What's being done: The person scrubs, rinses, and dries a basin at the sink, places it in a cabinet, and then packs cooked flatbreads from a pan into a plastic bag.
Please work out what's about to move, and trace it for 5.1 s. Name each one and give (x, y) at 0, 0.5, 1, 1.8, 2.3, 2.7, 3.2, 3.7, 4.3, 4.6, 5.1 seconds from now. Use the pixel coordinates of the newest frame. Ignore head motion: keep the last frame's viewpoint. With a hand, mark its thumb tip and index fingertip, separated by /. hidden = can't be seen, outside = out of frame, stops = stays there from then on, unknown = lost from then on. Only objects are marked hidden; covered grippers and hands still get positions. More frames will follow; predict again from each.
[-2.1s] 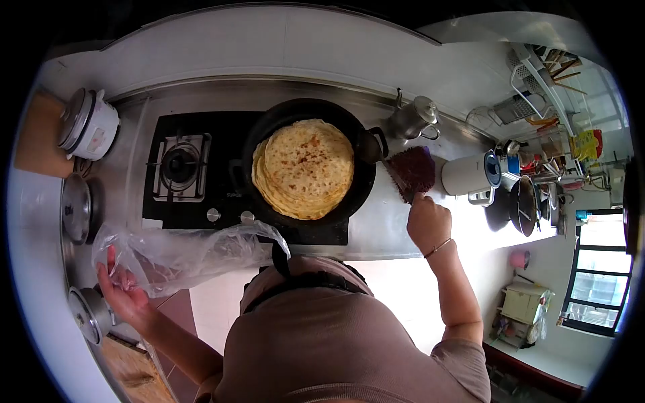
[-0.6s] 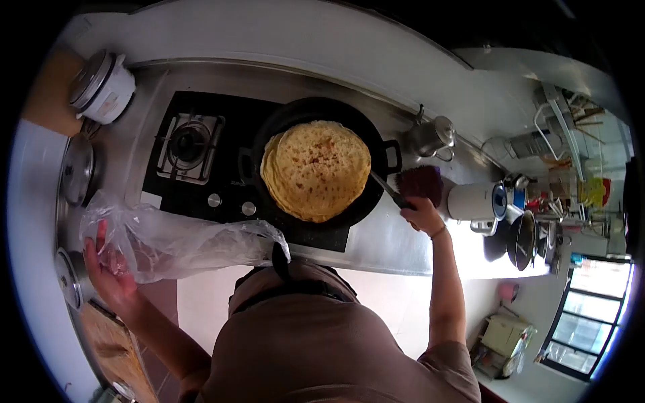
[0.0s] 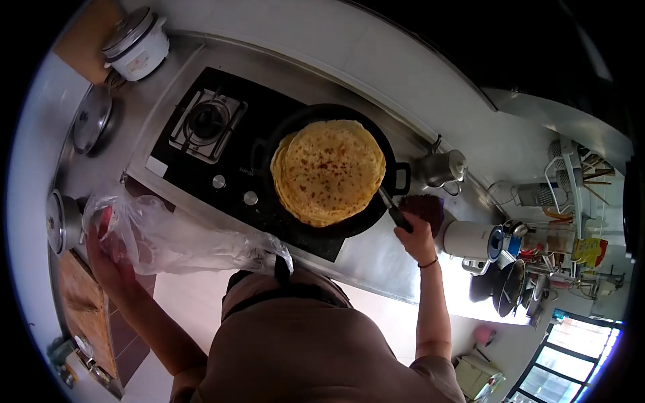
stack of flatbreads: (329, 172) (304, 184) (305, 183) (310, 184) (314, 184) (315, 179) (314, 177) (296, 177) (300, 179) (293, 179) (280, 182)
clear plastic bag: (181, 242) (175, 232) (171, 214) (176, 220) (187, 232) (182, 243) (175, 252) (164, 241) (160, 232) (152, 233) (138, 223)
metal spatula with black handle: (386, 198) (345, 198) (341, 203) (351, 198) (374, 173) (361, 145) stops
left hand: (91, 229)/(98, 214) (90, 207)/(101, 197) (90, 179)/(101, 171) (86, 187)/(96, 176) (95, 215)/(101, 207) (98, 242)/(106, 227) (94, 254)/(104, 242) (96, 232)/(106, 220) (94, 232)/(101, 226) (91, 228)/(98, 216) (86, 197)/(89, 197)
right hand: (397, 230)/(398, 220) (353, 265)/(358, 246) (342, 271)/(347, 250) (374, 263)/(375, 242) (414, 225)/(413, 210) (379, 170)/(373, 162) (349, 146)/(351, 133) (325, 168)/(331, 160) (327, 174)/(330, 167) (317, 177)/(321, 170) (308, 182)/(305, 167)

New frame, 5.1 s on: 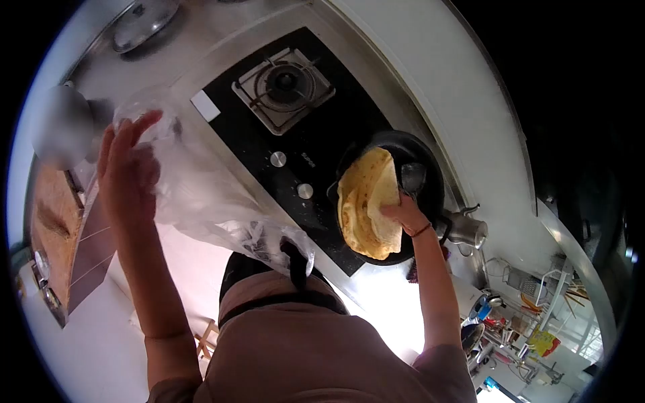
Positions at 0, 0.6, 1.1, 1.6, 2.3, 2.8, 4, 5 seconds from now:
stack of flatbreads: (369, 204) (411, 223) (439, 274) (367, 247) (296, 129) (394, 167) (412, 363) (427, 337)
clear plastic bag: (204, 196) (284, 170) (308, 172) (306, 238) (314, 167) (372, 164) (433, 396) (426, 341)
left hand: (127, 125)/(131, 125) (336, 32)/(318, 36) (417, 69)/(394, 69) (488, 176)/(469, 165) (299, 275)/(298, 267) (233, 254)/(239, 241) (416, 399)/(417, 400) (431, 351)/(436, 345)
right hand: (384, 209)/(379, 190) (419, 236)/(422, 206) (451, 277)/(444, 221) (373, 234)/(365, 202) (347, 112)/(322, 96) (453, 199)/(435, 165) (415, 363)/(416, 355) (414, 347)/(417, 341)

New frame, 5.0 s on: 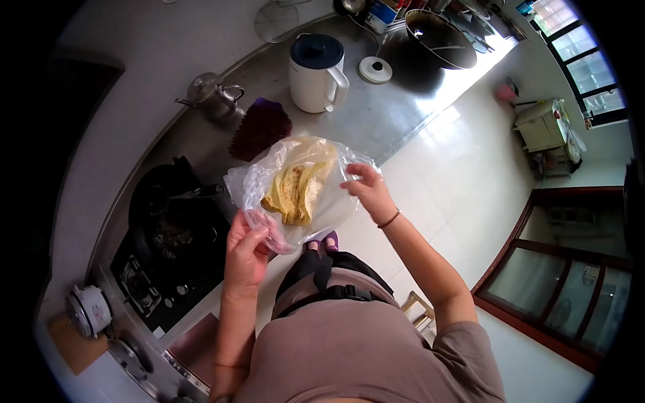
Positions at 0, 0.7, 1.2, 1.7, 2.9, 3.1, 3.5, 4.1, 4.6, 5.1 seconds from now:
stack of flatbreads: (298, 185) (307, 173) (301, 177) (304, 179) (298, 187) (299, 187) (294, 185) (298, 184) (296, 182) (291, 181)
clear plastic bag: (300, 191) (318, 184) (319, 178) (319, 177) (313, 186) (313, 184) (308, 184) (310, 184) (310, 181) (304, 182)
left hand: (263, 228)/(262, 210) (319, 232)/(322, 210) (357, 190)/(361, 183) (365, 184)/(371, 185) (362, 194)/(355, 196) (369, 190)/(361, 188) (354, 200)/(355, 199) (373, 195)/(373, 182) (352, 177)/(352, 175) (342, 172)/(340, 175)
right hand: (347, 183)/(348, 169) (387, 181)/(392, 166) (399, 178)/(397, 151) (405, 181)/(400, 150) (390, 177)/(388, 146) (387, 179)/(385, 146) (379, 181)/(373, 144) (371, 177)/(366, 144) (387, 173)/(385, 146) (395, 181)/(387, 163)

